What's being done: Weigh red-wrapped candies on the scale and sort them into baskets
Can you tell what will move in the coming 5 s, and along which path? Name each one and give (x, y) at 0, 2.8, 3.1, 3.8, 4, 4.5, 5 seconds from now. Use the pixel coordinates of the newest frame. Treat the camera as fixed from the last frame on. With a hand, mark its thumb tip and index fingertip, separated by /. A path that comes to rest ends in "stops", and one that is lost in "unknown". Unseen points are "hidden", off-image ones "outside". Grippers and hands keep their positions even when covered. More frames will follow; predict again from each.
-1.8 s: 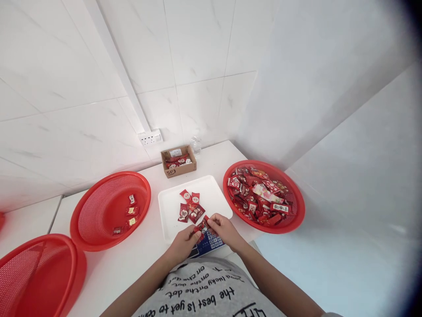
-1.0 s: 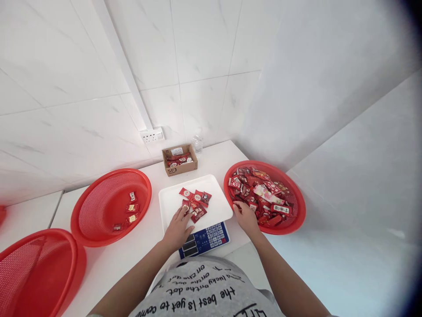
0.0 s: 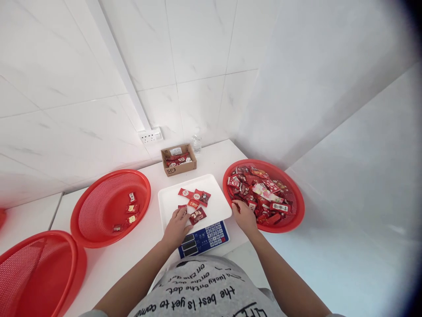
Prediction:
red plastic mesh basket: (37, 275) hidden hidden (126, 190) stops
right hand: (234, 204)/(231, 201) (241, 202)/(240, 201) stops

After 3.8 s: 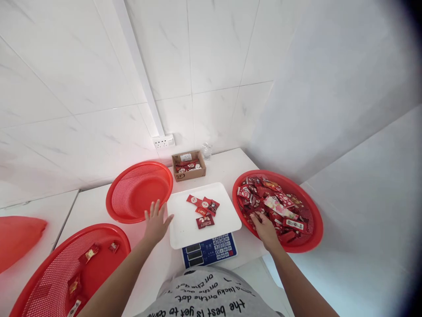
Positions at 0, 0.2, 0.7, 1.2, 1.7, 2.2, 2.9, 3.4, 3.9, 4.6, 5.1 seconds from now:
bunch of red-wrapped candies: (204, 205) (204, 205) (212, 208) (203, 202) (148, 185) (152, 190) stops
dark red candy packet: (205, 221) (205, 221) (205, 221) (205, 221) (205, 221) (207, 217) (148, 201) stops
dark red candy packet with pale picture: hidden hidden hidden hidden hidden hidden (252, 216) (197, 218) stops
left hand: (171, 214)/(166, 204) (198, 216)/(193, 199) (217, 221)/(216, 206) (204, 201)/(203, 206) (155, 186)/(152, 186) (205, 226)/(211, 222) (167, 222)/(165, 212) (193, 234)/(193, 218) (195, 237)/(194, 222) (192, 237)/(192, 223) (191, 235)/(192, 222)
right hand: (252, 214)/(251, 211) (252, 213)/(251, 212) (252, 213)/(251, 212) (252, 214)/(251, 212) (251, 213)/(250, 212) (252, 214)/(251, 212) (245, 214)/(246, 207) (210, 225)/(208, 209) (248, 219)/(247, 213) (245, 216)/(242, 214) (247, 214)/(241, 210)

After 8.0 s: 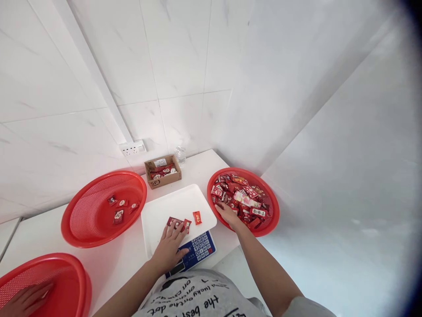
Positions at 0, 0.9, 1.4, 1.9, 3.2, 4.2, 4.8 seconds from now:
dark red candy packet with pale picture: (175, 223) (175, 223) (175, 223) (175, 223) (175, 223) (181, 229) hidden
large red packet with white label: hidden hidden (232, 213) (182, 264) (181, 255) (178, 213) (178, 213)
left hand: (186, 249)/(189, 231) (175, 259)/(178, 242) (174, 265)/(177, 247) (176, 271)/(183, 261) (169, 248)/(169, 254) (186, 235)/(180, 218) (187, 229)/(173, 213)
right hand: (216, 205)/(215, 202) (217, 206)/(216, 207) (227, 209)/(225, 211) (188, 281)/(188, 274) (187, 257)/(190, 260) (198, 227)/(188, 221) (183, 223)/(178, 211)

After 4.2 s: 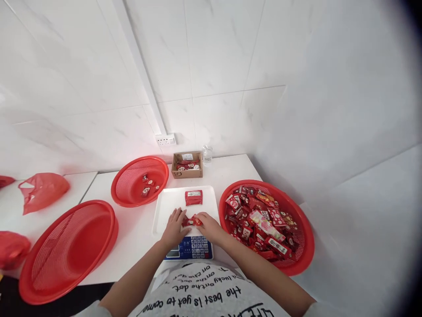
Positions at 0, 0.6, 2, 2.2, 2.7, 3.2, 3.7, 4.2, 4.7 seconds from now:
red plastic mesh basket: (69, 249) (69, 249) (69, 249) (69, 249) (82, 236) (98, 199) (124, 181) (130, 179) (133, 178)
red plastic mesh basket: (140, 180) (140, 180) (95, 187) (75, 188) (68, 185) stops
small red candy: (191, 221) hidden (167, 215) stops
left hand: (187, 228)/(187, 211) (190, 224)/(183, 204) (105, 205)/(97, 208) (97, 205)/(81, 208) (145, 227)/(138, 210) (137, 212)/(144, 194) (139, 206)/(153, 192) (147, 203)/(160, 190) (150, 200)/(155, 191)
right hand: (199, 226)/(193, 217) (188, 216)/(187, 204) (223, 223)/(228, 218) stops

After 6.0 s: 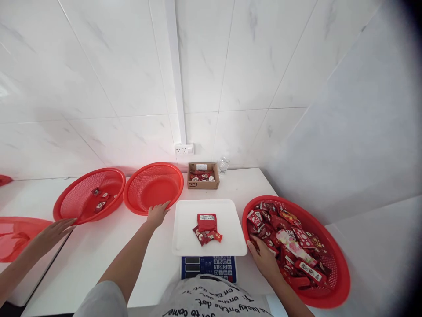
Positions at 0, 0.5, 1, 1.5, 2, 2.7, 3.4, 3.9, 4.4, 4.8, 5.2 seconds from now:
dark red candy packet with pale picture: (200, 235) (200, 235) (185, 219) (172, 205) (161, 194) (170, 197) stops
small orange-red candy: (218, 236) (218, 236) (218, 236) (218, 236) (218, 236) (217, 236) (201, 214) hidden hidden hidden hidden
large red packet with white label: (207, 221) (207, 221) (211, 219) (203, 211) (150, 195) stops
left hand: (169, 207)/(169, 202) (195, 224)/(193, 208) (211, 236)/(211, 219) (197, 216)/(202, 212) (149, 191)/(155, 190) (217, 232)/(214, 217) (200, 212)/(199, 214) (183, 216)/(177, 203) (188, 231)/(185, 217) (191, 232)/(189, 220) (192, 232)/(190, 221)
right hand: (250, 242)/(249, 236) (250, 242)/(249, 237) (249, 242)/(249, 237) (249, 242)/(249, 237) (249, 242)/(249, 237) (249, 242)/(248, 237) (249, 242)/(247, 238) (252, 238)/(252, 233) (254, 236)/(254, 225) (255, 236)/(250, 229) (257, 234)/(253, 231)

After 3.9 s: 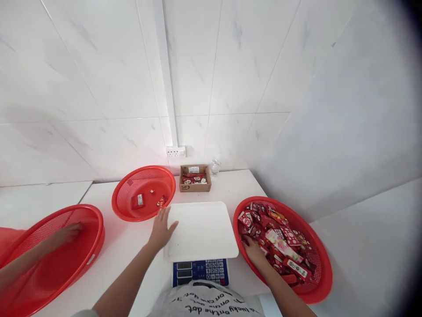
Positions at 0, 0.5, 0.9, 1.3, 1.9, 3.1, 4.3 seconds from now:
tiny orange candy: hidden hidden hidden hidden (209, 215) (201, 217) (198, 219)
red candy packet with white label: hidden hidden hidden (247, 231) (211, 225) (210, 223) (204, 228)
long pink and white packet: (282, 245) (282, 245) (282, 245) (282, 245) (282, 245) (282, 245) (232, 234)
left hand: (175, 221)/(169, 208) (179, 236)/(177, 222) (183, 237)/(181, 224) (184, 237)/(182, 225) (184, 241)/(182, 228) (211, 242)/(214, 232) (197, 255)/(200, 247)
right hand: (244, 240)/(244, 235) (245, 237)/(246, 227) (247, 238)/(241, 231) (248, 235)/(244, 233) (221, 229)/(221, 217) (240, 247)/(240, 235) (234, 231)/(233, 226)

